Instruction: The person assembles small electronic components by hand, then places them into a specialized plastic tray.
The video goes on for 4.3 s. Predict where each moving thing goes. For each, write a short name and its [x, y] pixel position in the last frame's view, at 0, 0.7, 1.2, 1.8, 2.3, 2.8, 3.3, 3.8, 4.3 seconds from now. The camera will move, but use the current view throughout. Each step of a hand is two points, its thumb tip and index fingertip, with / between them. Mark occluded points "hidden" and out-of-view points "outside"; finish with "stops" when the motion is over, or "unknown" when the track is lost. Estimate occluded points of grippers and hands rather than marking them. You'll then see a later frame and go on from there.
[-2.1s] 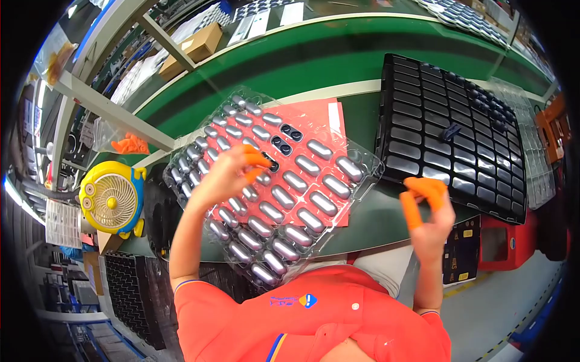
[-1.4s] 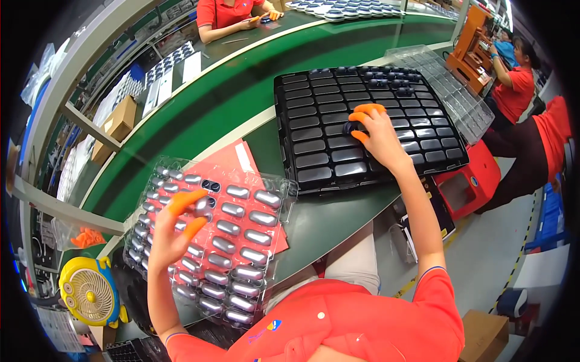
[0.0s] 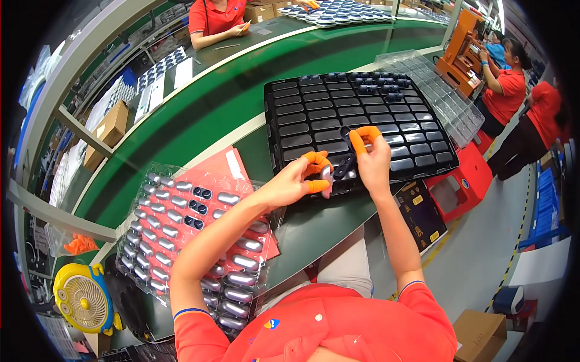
silver oval case shell: [326, 181] [306, 188] [308, 189] [319, 207] [314, 195] [312, 195] [313, 194] [311, 195] [314, 204]
dark earbud case insert: [349, 139] [317, 175] [317, 183] [335, 186] [334, 180] [329, 181] [317, 191] [312, 193] [313, 202]
left hand: [327, 186]/[332, 165] [300, 193]/[304, 167] [304, 198]/[307, 166] [310, 215]/[321, 184] [308, 202]/[315, 178] [307, 200]/[312, 172] [306, 205]/[314, 178] [307, 206]/[311, 179] [306, 212]/[311, 190]
right hand: [353, 135]/[356, 133] [325, 178]/[321, 168] [326, 187]/[327, 175] [342, 178]/[340, 161] [333, 180]/[329, 162] [332, 188]/[328, 172] [326, 199]/[329, 182] [322, 200]/[322, 183] [335, 201]/[325, 188]

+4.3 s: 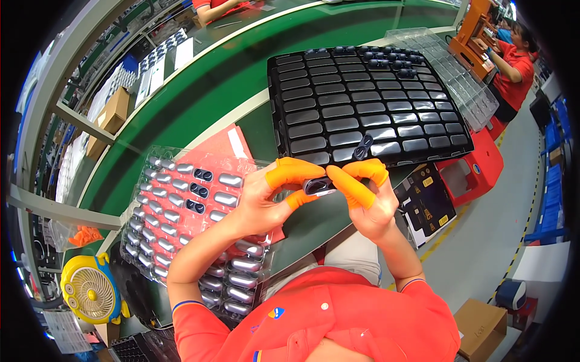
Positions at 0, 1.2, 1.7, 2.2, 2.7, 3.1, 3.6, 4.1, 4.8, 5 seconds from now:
silver oval case shell: [320, 187] [323, 185] [333, 216] [331, 207] [337, 203] [332, 213] [320, 180] [321, 182] [324, 181] [330, 179]
dark earbud case insert: [319, 186] hidden [335, 213] [334, 203] [338, 199] [335, 209] [322, 184] [323, 182] [324, 179] [330, 178]
left hand: [312, 195]/[316, 172] [313, 190]/[318, 169] [327, 219]/[336, 203] [329, 204]/[336, 194] [335, 200]/[336, 197] [333, 208]/[333, 201] [320, 186]/[314, 171] [323, 186]/[321, 171] [316, 181]/[319, 171] [321, 184]/[324, 175]
right hand: [344, 183]/[332, 170] [328, 192]/[338, 166] [320, 212]/[322, 190] [326, 193]/[327, 184] [329, 196]/[334, 183] [329, 194]/[327, 185] [335, 187]/[333, 166] [329, 176]/[328, 162] [337, 171]/[333, 159] [343, 173]/[331, 154]

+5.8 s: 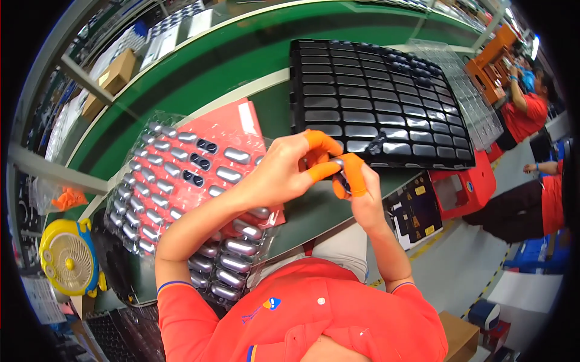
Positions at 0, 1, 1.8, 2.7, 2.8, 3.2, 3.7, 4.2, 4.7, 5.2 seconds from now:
silver oval case shell: [341, 174] [187, 196] stops
dark earbud case insert: [343, 182] [187, 196] stops
silver oval case shell: hidden [185, 218] [316, 138] [334, 157] [332, 153] [335, 157] [328, 164] [345, 157] [343, 165] [337, 173]
dark earbud case insert: [375, 145] [374, 143] [356, 148] [356, 146] [354, 146] [347, 155] [336, 163] [352, 161] [347, 170] hidden
left hand: [328, 167]/[335, 149] [176, 219]/[182, 203] [308, 153]/[320, 126] [328, 164]/[331, 129] [329, 166]/[333, 132] [334, 169]/[339, 136] [335, 174]/[341, 146] [332, 168]/[340, 150] [334, 170]/[342, 148] [325, 176]/[332, 158]
right hand: [347, 166]/[332, 170] [391, 144]/[383, 131] [353, 156]/[358, 136] [356, 160]/[364, 141] [353, 160]/[362, 143] [351, 164]/[356, 151] [345, 176]/[351, 160] [361, 184]/[434, 132] [342, 180]/[354, 150] [342, 176]/[349, 159]

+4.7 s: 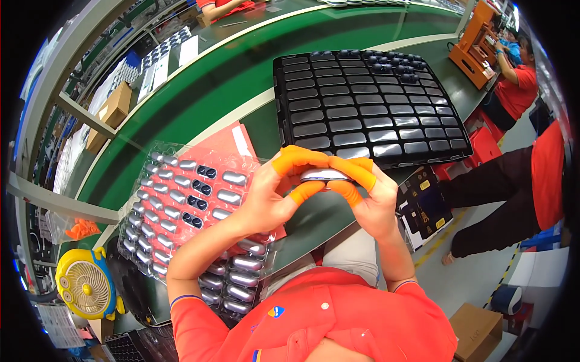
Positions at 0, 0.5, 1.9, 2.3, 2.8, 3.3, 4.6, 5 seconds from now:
silver oval case shell: [326, 175] [322, 183] [336, 185] [339, 197] [335, 204] [355, 186] [333, 193] [291, 183]
dark earbud case insert: [324, 180] hidden [337, 184] [339, 195] [337, 200] [355, 184] [335, 197] [290, 182]
left hand: [318, 181]/[322, 160] [312, 187]/[315, 170] [327, 181]/[333, 178] [331, 198]/[332, 197] [334, 204]/[336, 193] [334, 202]/[348, 182] [323, 188]/[326, 176] [286, 201]/[288, 172]
right hand: [328, 189]/[335, 159] [329, 186]/[331, 169] [345, 176]/[341, 166] [341, 191]/[335, 179] [329, 195]/[329, 185] [394, 161]/[353, 171] [330, 178]/[323, 186] [307, 189]/[310, 161]

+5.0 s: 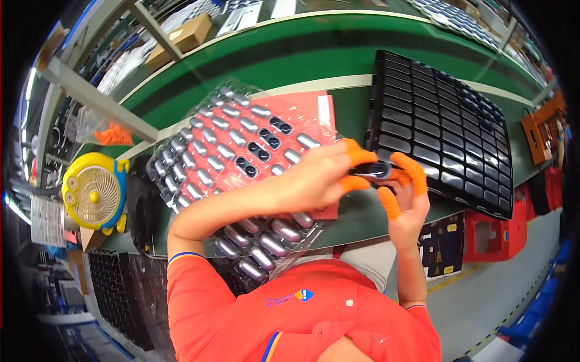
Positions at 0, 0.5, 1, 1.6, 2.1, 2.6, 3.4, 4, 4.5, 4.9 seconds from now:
silver oval case shell: [372, 171] [233, 184] stops
dark earbud case insert: [372, 170] [233, 184] stops
silver oval case shell: hidden [225, 202] hidden hidden [216, 197] [377, 176] [416, 175] [405, 180] [410, 183] [413, 190]
dark earbud case insert: hidden hidden hidden hidden [452, 144] [430, 157] [422, 192] [419, 183] [410, 182] [412, 190]
left hand: [358, 186]/[373, 159] [229, 191]/[235, 172] [245, 203]/[258, 187] [220, 206]/[226, 196] [208, 205]/[219, 192] [360, 183]/[382, 160] [401, 178]/[416, 154] [396, 192]/[412, 162] [399, 189]/[411, 167] [398, 193]/[415, 172]
right hand: [384, 184]/[396, 159] [431, 181]/[431, 168] [444, 159]/[448, 148] [460, 112]/[466, 109] [456, 131]/[461, 128] [440, 161]/[439, 155] [423, 190]/[428, 173] [418, 180]/[429, 167] [415, 186]/[425, 173] [417, 192]/[423, 180]

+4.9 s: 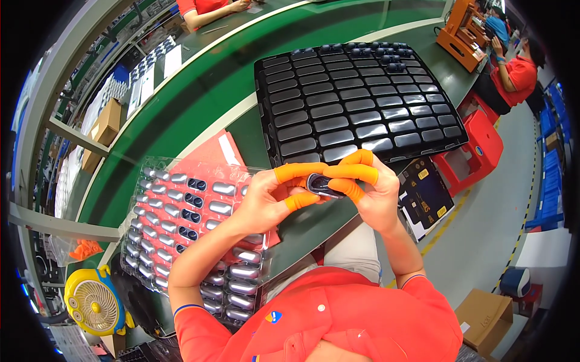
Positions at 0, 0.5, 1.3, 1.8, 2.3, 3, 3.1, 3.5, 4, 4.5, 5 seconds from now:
silver oval case shell: [324, 186] [323, 191] [325, 186] [324, 196] [334, 194] [338, 205] [345, 204] [350, 208] [337, 214] [331, 185] [332, 197]
dark earbud case insert: [325, 186] [323, 189] hidden hidden [334, 193] [337, 203] [345, 202] [350, 207] [337, 212] [331, 184] [330, 199]
left hand: [312, 196]/[321, 166] [314, 202]/[321, 170] [315, 193]/[316, 169] [321, 201]/[325, 185] [323, 202]/[335, 183] [328, 214]/[336, 206] [326, 215]/[341, 204] [326, 227]/[348, 203] [329, 213]/[337, 204] [320, 189]/[324, 185] [315, 190]/[318, 174]
right hand: [332, 184]/[330, 171] [332, 189]/[333, 175] [325, 196]/[335, 169] [329, 190]/[331, 176] [348, 177]/[338, 175] [354, 187]/[337, 186] [354, 190]/[344, 184] [362, 196]/[352, 183] [340, 199]/[344, 188] [339, 192]/[332, 166] [339, 174]/[326, 177]

